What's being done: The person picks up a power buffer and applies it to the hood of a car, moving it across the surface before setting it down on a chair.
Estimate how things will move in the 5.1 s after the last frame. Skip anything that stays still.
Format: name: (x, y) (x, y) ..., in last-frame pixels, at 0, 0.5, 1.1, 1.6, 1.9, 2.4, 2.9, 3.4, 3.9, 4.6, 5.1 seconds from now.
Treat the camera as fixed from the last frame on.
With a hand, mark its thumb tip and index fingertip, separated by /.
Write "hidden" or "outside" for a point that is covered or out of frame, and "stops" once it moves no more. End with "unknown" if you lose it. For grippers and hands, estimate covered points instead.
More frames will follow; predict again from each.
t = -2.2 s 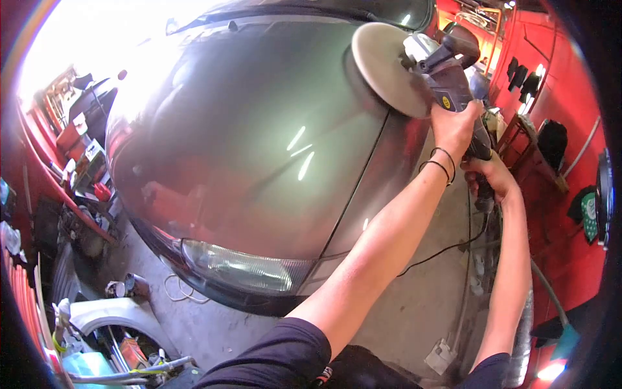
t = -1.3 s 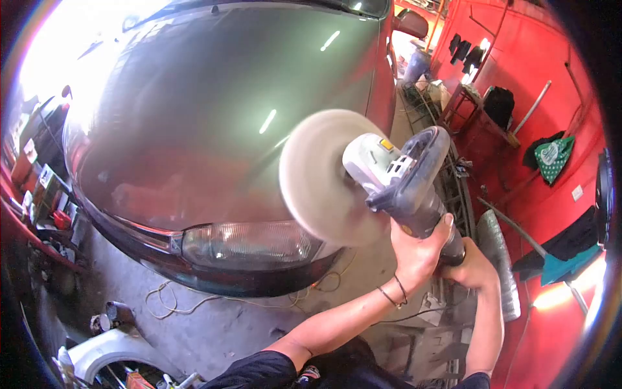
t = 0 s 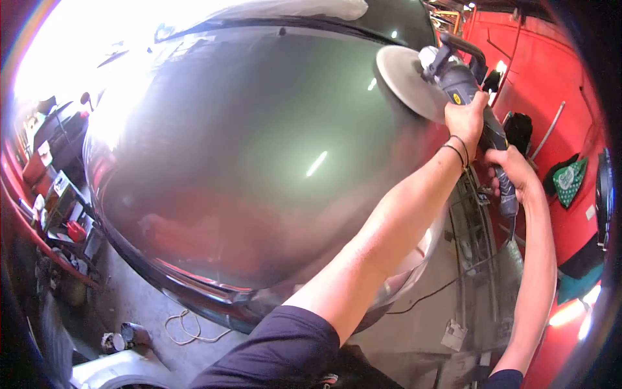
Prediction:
gray power buffer with round white pad: (450, 80) (347, 45) (424, 140) (435, 170) (422, 77) (362, 22) (333, 32) (293, 151) (396, 164) (435, 196) (415, 308)
left hand: (482, 96)/(477, 103) (387, 48)/(391, 61) (464, 187)/(442, 176) (453, 234)/(450, 224) (453, 101)/(459, 124) (384, 21)/(405, 40) (365, 32)/(381, 40) (348, 212)/(367, 195) outside/(268, 387) (243, 379)/(265, 379) outside
right hand: (485, 158)/(490, 167) (408, 137)/(422, 147) (440, 268)/(441, 271) (403, 291)/(403, 298) (438, 174)/(440, 187) (396, 80)/(406, 86) (398, 109)/(409, 117) (381, 285)/(386, 277) (424, 285)/(425, 283) (405, 305)/(408, 303) (403, 287)/(404, 292)

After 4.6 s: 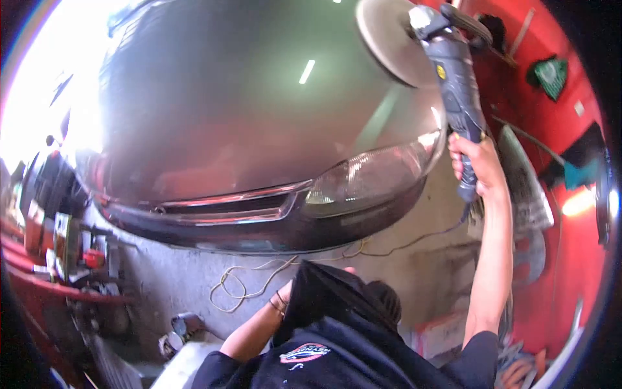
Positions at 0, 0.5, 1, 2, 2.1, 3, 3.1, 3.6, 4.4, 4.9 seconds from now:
gray power buffer with round white pad: (445, 53) (460, 144) (459, 55) (396, 42) (349, 51) (464, 137) (479, 140) (407, 194) (483, 126) (478, 110)
left hand: (331, 282)/(348, 276) (342, 307)/(349, 321) (448, 219)/(489, 236) (382, 177)/(387, 152) (363, 149)/(375, 128) (488, 191)/(481, 188) (498, 187)/(488, 183) (435, 252)/(432, 236) (502, 169)/(488, 161) (506, 144)/(487, 137)
right hand: (452, 141)/(453, 142) (445, 126)/(447, 132) (466, 127)/(468, 134) (416, 176)/(414, 170) (385, 195)/(390, 179) (452, 238)/(453, 238) (460, 233)/(462, 234) (397, 280)/(400, 262) (469, 212)/(470, 212) (471, 199)/(474, 198)

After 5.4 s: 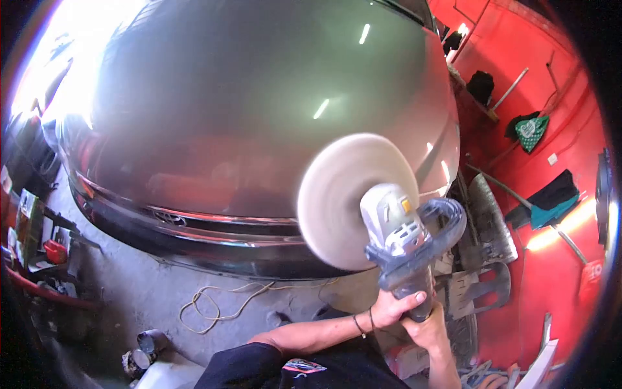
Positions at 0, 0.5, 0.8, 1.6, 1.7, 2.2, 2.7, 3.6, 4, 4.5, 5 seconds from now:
gray power buffer with round white pad: (400, 243) (413, 90) (415, 36) (414, 180) (390, 221) (426, 227) (403, 242) (366, 271) (377, 239) (385, 235) (437, 196)
left hand: (423, 296)/(427, 277) (463, 141)/(467, 143) (450, 56)/(459, 68) (453, 244)/(452, 225) (431, 281)/(429, 256) (443, 283)/(440, 272) (405, 297)/(401, 274) (372, 308)/(367, 289) (401, 291)/(398, 269) (403, 287)/(388, 263) (443, 249)/(427, 227)
right hand: (402, 315)/(406, 305) (461, 207)/(465, 207) (465, 126)/(472, 131) (438, 272)/(439, 266) (419, 301)/(422, 292) (420, 307)/(421, 304) (365, 310)/(368, 304) (343, 319)/(348, 307) (363, 305)/(366, 290) (358, 306)/(358, 289) (392, 268)/(392, 267)

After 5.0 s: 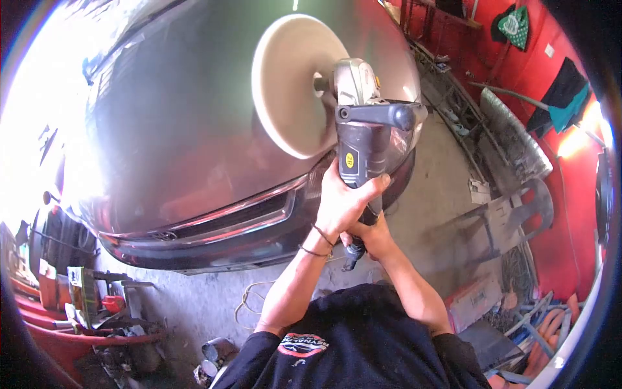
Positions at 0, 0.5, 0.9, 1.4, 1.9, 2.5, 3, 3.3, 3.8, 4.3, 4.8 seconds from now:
gray power buffer with round white pad: (360, 122) (353, 208) (435, 107) (420, 140) (423, 101) (419, 138) (281, 219) (314, 195) (359, 95) (304, 197) (340, 143)
left hand: (385, 180)/(365, 161) (384, 253)/(378, 235) (479, 140)/(481, 140) (476, 168)/(485, 164) (473, 137)/(485, 137) (465, 179)/(469, 172) (324, 275)/(317, 256) (342, 258)/(329, 235) (384, 158)/(366, 148) (334, 261)/(320, 238) (380, 203)/(364, 188)
right hand: (340, 219)/(346, 219) (362, 284)/(363, 265) (488, 199)/(489, 192) (492, 230)/(490, 214) (492, 196)/(493, 193) (469, 225)/(469, 214) (294, 306)/(294, 292) (287, 289)/(285, 277) (317, 201)/(317, 199) (278, 290)/(278, 283) (330, 246)/(327, 235)

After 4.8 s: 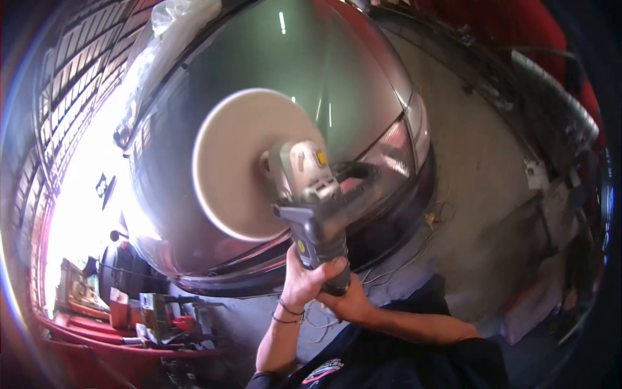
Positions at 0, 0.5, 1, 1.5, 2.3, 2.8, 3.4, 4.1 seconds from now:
gray power buffer with round white pad: (309, 196) (383, 71) (358, 122) (331, 75) (337, 162) (359, 91) (347, 247) (346, 13)
left hand: (341, 261)/(335, 240) (449, 77)/(445, 83) (415, 91)/(444, 94) (351, 28)/(405, 22) (363, 162)/(413, 143) (419, 81)/(444, 80) (406, 274)/(406, 224) (393, 15)/(398, 23)
right hand: (310, 294)/(314, 281) (490, 156)/(488, 151) (534, 212)/(535, 180) (516, 136)/(518, 104) (489, 273)/(516, 237) (498, 190)/(515, 173) (443, 293)/(453, 261) (427, 62)/(437, 62)

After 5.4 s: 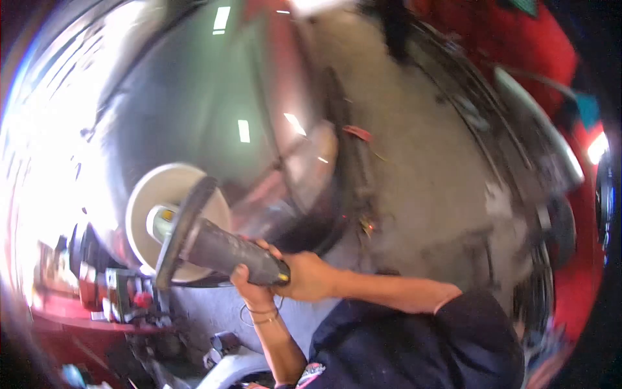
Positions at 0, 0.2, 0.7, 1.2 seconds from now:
gray power buffer with round white pad: (199, 241) (246, 237) (450, 255) (514, 264)
left hand: (240, 267)/(246, 237) (288, 286)/(303, 247) (443, 306)/(440, 280) (503, 275)/(501, 260)
right hand: (273, 290)/(275, 271) (308, 312)/(313, 284) (389, 333)/(396, 311) (471, 333)/(469, 335)

